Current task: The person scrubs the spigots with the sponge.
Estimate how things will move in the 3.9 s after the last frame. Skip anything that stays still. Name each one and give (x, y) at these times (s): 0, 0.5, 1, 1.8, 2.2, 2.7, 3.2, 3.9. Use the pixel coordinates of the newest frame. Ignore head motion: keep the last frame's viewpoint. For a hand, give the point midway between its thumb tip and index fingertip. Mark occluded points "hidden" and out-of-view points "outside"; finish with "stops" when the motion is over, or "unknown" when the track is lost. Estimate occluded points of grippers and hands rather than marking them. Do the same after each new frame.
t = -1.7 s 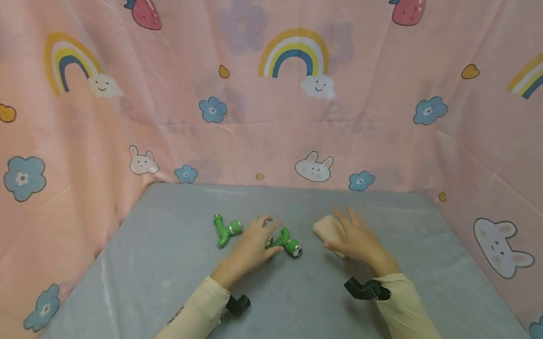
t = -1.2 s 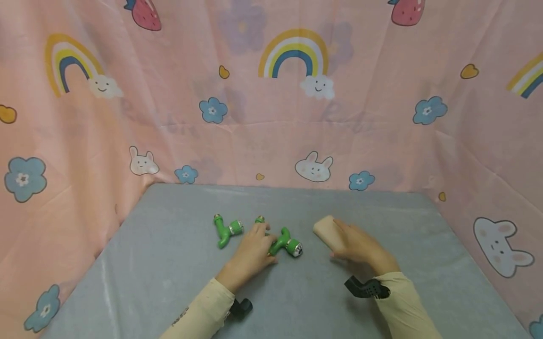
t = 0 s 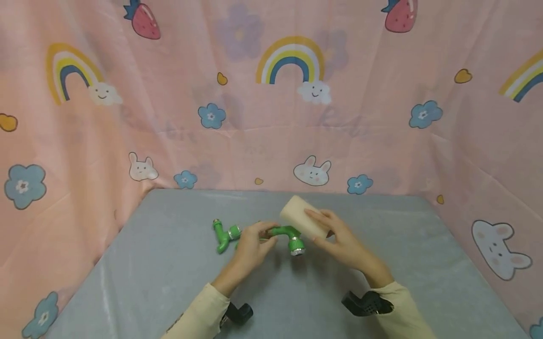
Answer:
beige sponge: (305, 218) (309, 217) (307, 219) (316, 209) (317, 213) (318, 212) (314, 208) (302, 208)
green spigot: (290, 235) (287, 233) (287, 235) (282, 222) (280, 216) (279, 214) (276, 214) (271, 216)
left hand: (287, 230) (285, 228) (288, 233) (275, 219) (272, 217) (278, 223) (276, 224) (273, 221)
right hand: (316, 222) (319, 218) (319, 219) (326, 212) (324, 215) (326, 213) (321, 214) (316, 215)

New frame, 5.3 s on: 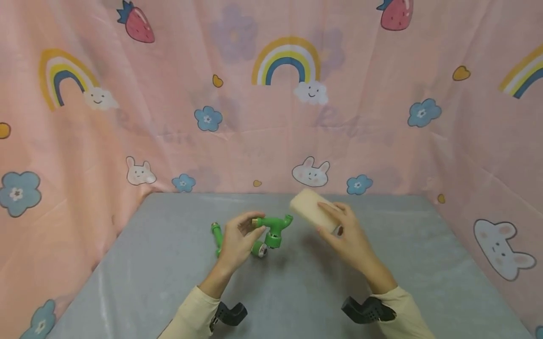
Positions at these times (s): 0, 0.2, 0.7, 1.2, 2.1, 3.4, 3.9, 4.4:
beige sponge: (315, 211) (299, 220) (296, 224) (296, 223) (313, 214) (297, 213) (307, 208) (293, 211)
left hand: (274, 221) (275, 220) (272, 216) (264, 211) (277, 220) (278, 220) (274, 214) (268, 212)
right hand: (322, 216) (313, 224) (309, 226) (309, 224) (321, 217) (312, 218) (322, 210) (311, 217)

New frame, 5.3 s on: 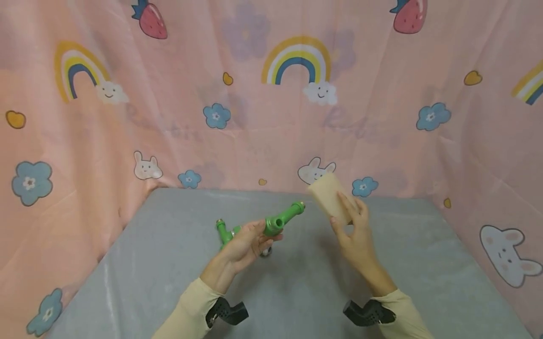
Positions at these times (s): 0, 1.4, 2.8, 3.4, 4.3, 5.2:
beige sponge: (331, 199) (316, 205) (329, 207) (328, 206) (328, 204) (304, 216)
green spigot: (280, 219) (272, 207) (286, 217) (290, 232) (279, 228) (268, 229)
right hand: (339, 204) (329, 214) (343, 205) (343, 205) (338, 211) (315, 223)

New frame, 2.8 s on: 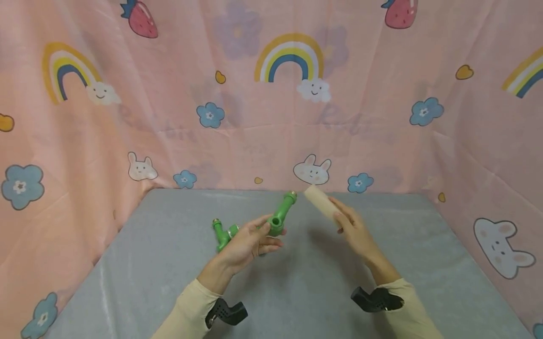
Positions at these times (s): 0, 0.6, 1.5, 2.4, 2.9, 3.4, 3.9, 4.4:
beige sponge: (324, 204) (323, 203) (323, 201) (299, 213) (286, 220) (288, 222) (289, 219) (295, 211)
green spigot: (281, 215) (285, 230) (274, 226) (263, 228) (252, 212) (257, 205) (258, 208) (270, 228)
left hand: (285, 220) (285, 224) (281, 221) (277, 222) (265, 209) (261, 206) (263, 208) (278, 218)
right hand: (337, 201) (338, 202) (333, 208) (310, 220) (302, 225) (306, 223) stops

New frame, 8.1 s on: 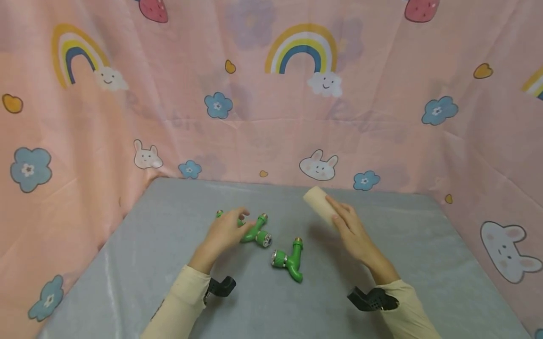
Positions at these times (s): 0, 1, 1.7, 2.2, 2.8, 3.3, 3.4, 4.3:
beige sponge: (323, 206) (319, 210) (291, 223) (311, 205) (322, 201) (331, 200) (322, 202) (323, 209)
green spigot: (256, 233) (260, 234) (276, 211) (279, 210) (292, 224) (295, 229) stops
left hand: (261, 218) (263, 234) (274, 214) (274, 210) (283, 218) stops
right hand: (337, 205) (333, 207) (302, 227) (318, 214) (327, 210) (336, 206) (330, 208) (331, 212)

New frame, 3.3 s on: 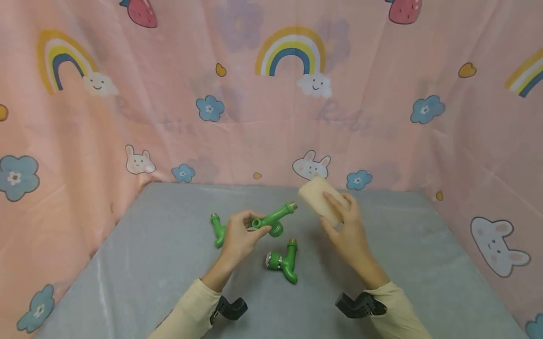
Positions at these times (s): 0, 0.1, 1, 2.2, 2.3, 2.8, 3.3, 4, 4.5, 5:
beige sponge: (322, 200) (313, 201) (315, 208) (313, 208) (312, 204) (311, 202) (308, 202) (292, 214) (290, 214) (302, 206)
green spigot: (273, 220) (273, 220) (273, 220) (270, 219) (270, 219) (270, 219) (263, 216) (261, 224) (260, 216) (270, 213)
left hand: (276, 223) (276, 223) (274, 222) (274, 217) (275, 217) (271, 214) (262, 209) (271, 218) (272, 210) (274, 211)
right hand: (327, 205) (321, 207) (323, 211) (326, 206) (324, 205) (323, 205) (320, 206) (306, 217) (305, 218) (312, 213)

